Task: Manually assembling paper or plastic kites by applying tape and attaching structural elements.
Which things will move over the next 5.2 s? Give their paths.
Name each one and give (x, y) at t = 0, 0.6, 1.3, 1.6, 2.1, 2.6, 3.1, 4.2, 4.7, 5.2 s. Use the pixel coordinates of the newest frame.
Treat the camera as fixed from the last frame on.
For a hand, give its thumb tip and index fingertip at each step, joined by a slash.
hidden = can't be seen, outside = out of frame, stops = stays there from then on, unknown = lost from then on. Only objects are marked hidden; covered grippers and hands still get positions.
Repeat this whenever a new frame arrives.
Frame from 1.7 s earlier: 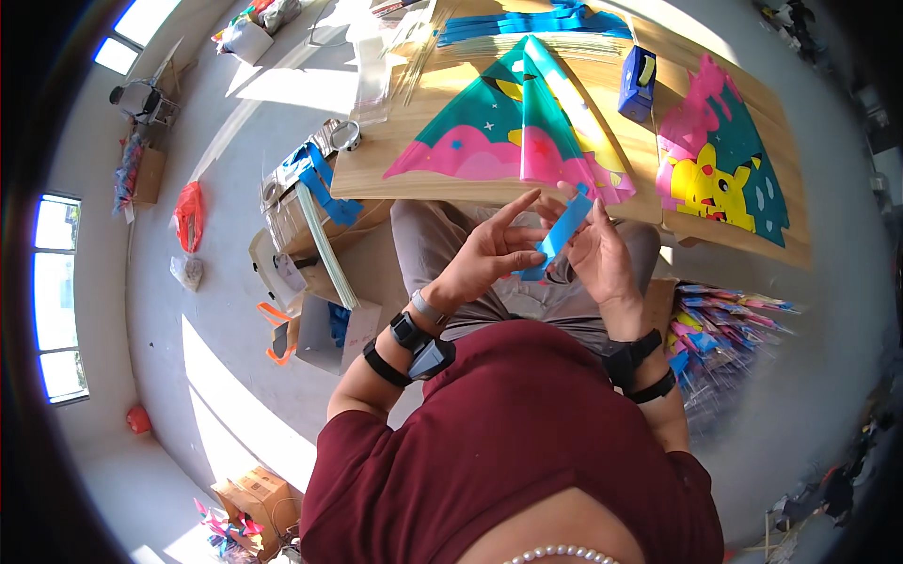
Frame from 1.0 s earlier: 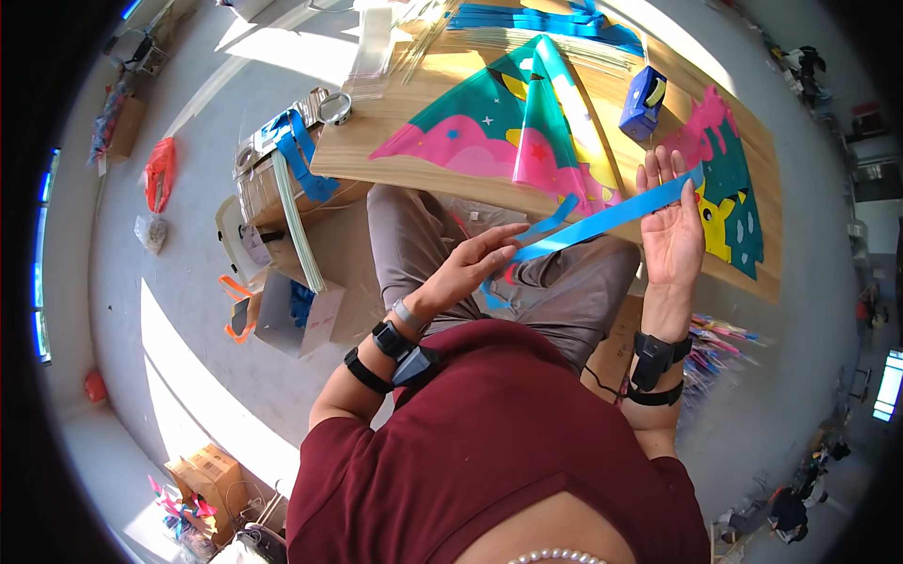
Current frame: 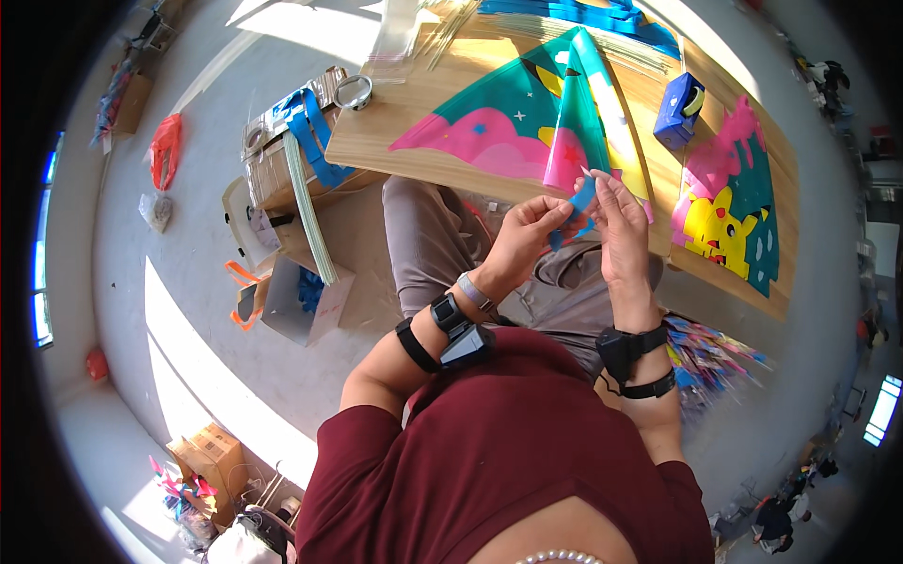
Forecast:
blue ribbon strip: (576, 206) (556, 201) (532, 185) (476, 163) (424, 163) (428, 174) stops
left hand: (564, 204)/(573, 212) (551, 200)/(559, 207) (527, 191)/(533, 194) (472, 170)/(477, 171) (423, 162)/(422, 168) (426, 159)/(417, 174) (418, 159)/(410, 167) (422, 173)/(392, 179) (418, 152)/(398, 157) (420, 155)/(403, 157)
right hand: (601, 184)/(592, 171) (567, 177)/(570, 170) (677, 154)/(675, 153) (619, 142)/(615, 139) (452, 164)/(441, 150) (445, 167)/(429, 149) (447, 165)/(432, 139) (449, 170)/(428, 148) (449, 168)/(428, 148) (452, 165)/(439, 134)

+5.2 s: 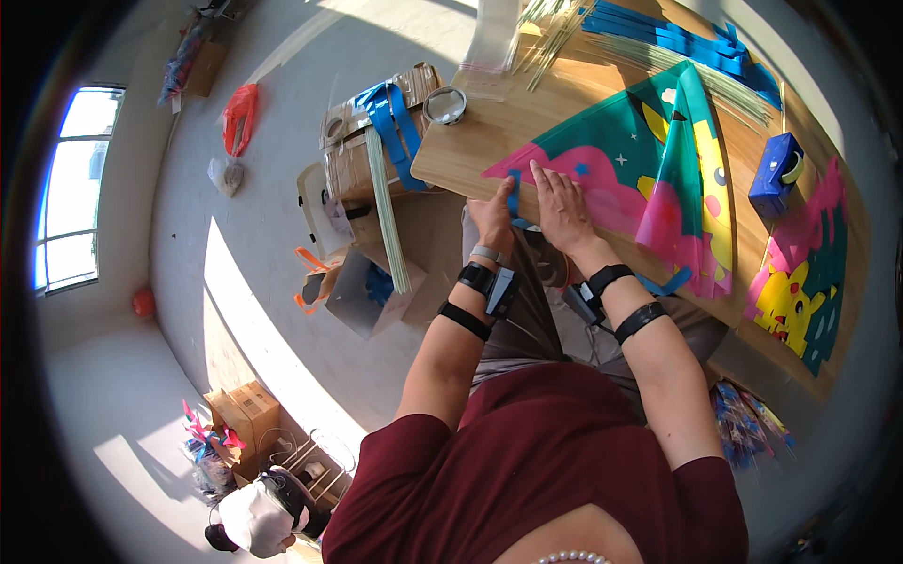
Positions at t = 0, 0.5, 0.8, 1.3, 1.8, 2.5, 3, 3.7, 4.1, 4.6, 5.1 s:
blue ribbon strip: (514, 199) (502, 197) (502, 200) (502, 198) (498, 195) (495, 200) (495, 199) (479, 192) (466, 184) (467, 187) (474, 193)
left hand: (512, 179)/(493, 176) (503, 175)/(495, 176) (502, 176)/(495, 181) (503, 175)/(492, 178) (501, 175)/(490, 176) (497, 178)/(490, 182) (495, 179)/(485, 177) (485, 170)/(478, 170) (470, 163)/(468, 165) (474, 166)/(470, 167) (481, 171)/(477, 171)
right hand: (545, 197)/(535, 162) (548, 212)/(538, 179) (598, 243)/(590, 212) (746, 252)/(750, 235) (782, 258)/(787, 244) (774, 186)/(771, 188) (775, 188)/(775, 193) (761, 186)/(763, 184) (756, 180)/(759, 182) (756, 184)/(755, 190) (756, 187)/(754, 190)

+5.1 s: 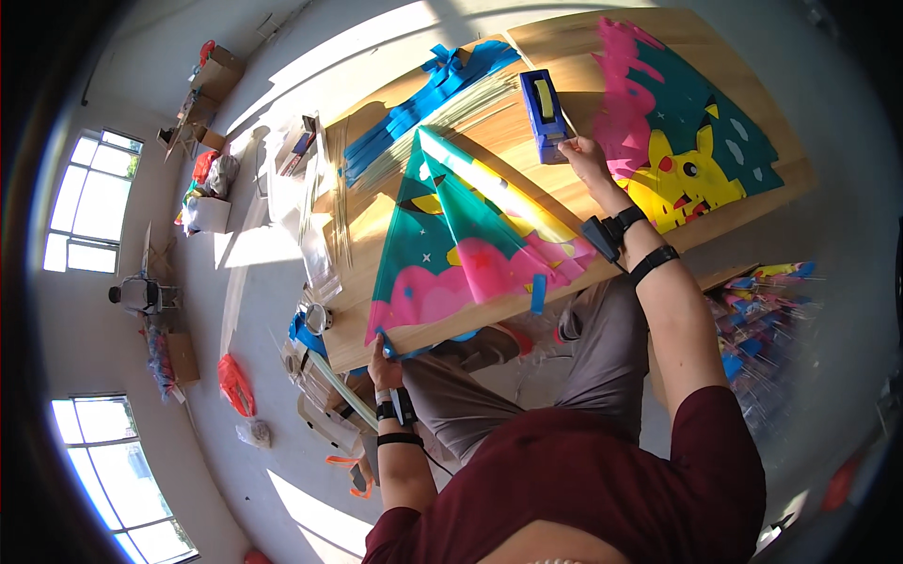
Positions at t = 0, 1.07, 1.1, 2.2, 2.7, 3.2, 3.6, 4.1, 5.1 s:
blue ribbon strip: (389, 350) (409, 336) (411, 336) (411, 325) stops
piece of clear tape: (556, 141) (435, 255) (429, 262) (402, 317) (399, 316) (396, 316) (393, 316) (392, 314) (400, 307)
left hand: (380, 334)/(382, 333) (394, 326)/(396, 328) (394, 324)/(396, 326) (397, 319)/(390, 326) stops
right hand: (558, 144)/(562, 147) (449, 243)/(442, 251) (441, 254)/(434, 261) (404, 318)/(402, 310) (400, 315)/(400, 309) (393, 313)/(398, 310) (389, 305)/(392, 306) (391, 307)/(393, 312) (403, 309)/(405, 306)

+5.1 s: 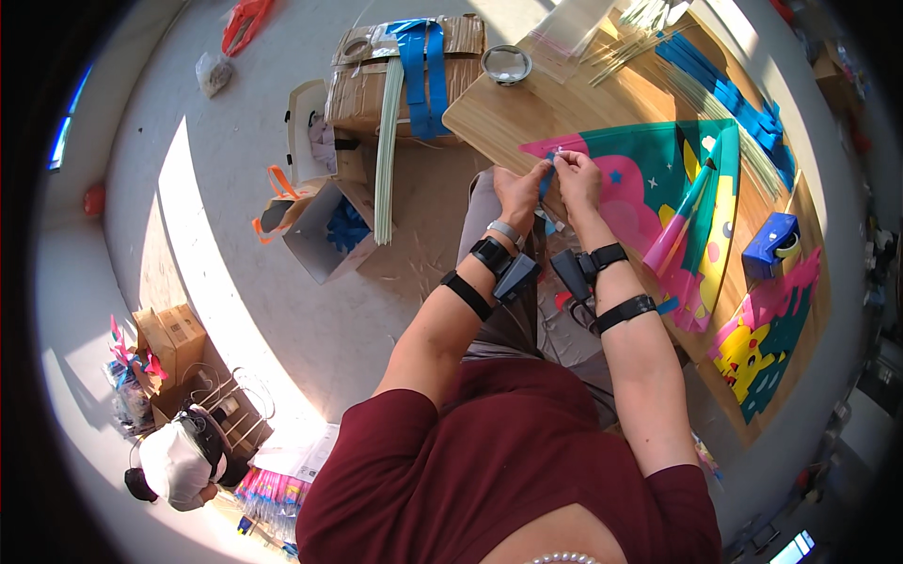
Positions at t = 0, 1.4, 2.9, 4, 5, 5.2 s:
blue ribbon strip: (546, 180) (542, 185) (543, 175) (542, 175) (506, 172) (491, 155)
left hand: (546, 162)/(522, 152) (544, 160)/(522, 152) (546, 162)/(508, 154) (545, 164)/(511, 150) (521, 149)/(507, 148) (503, 146)/(488, 136)
right hand: (555, 158)/(556, 157) (554, 157)/(557, 156) (557, 155)/(553, 159) (553, 143)/(580, 149) (756, 273)/(756, 276) (773, 263)/(775, 269)

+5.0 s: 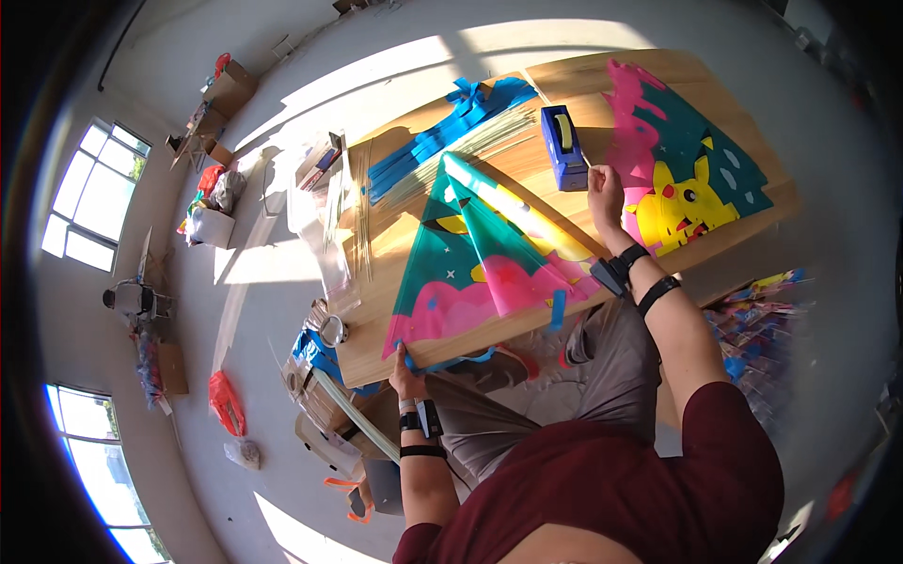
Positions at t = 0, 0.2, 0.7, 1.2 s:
left hand: (397, 348)/(400, 351) (388, 359)/(383, 359) (517, 162)/(521, 133) (547, 128)/(563, 126)
right hand: (575, 177)/(580, 177) (576, 148)/(586, 144) (545, 147)/(559, 141) (547, 145)/(562, 134)

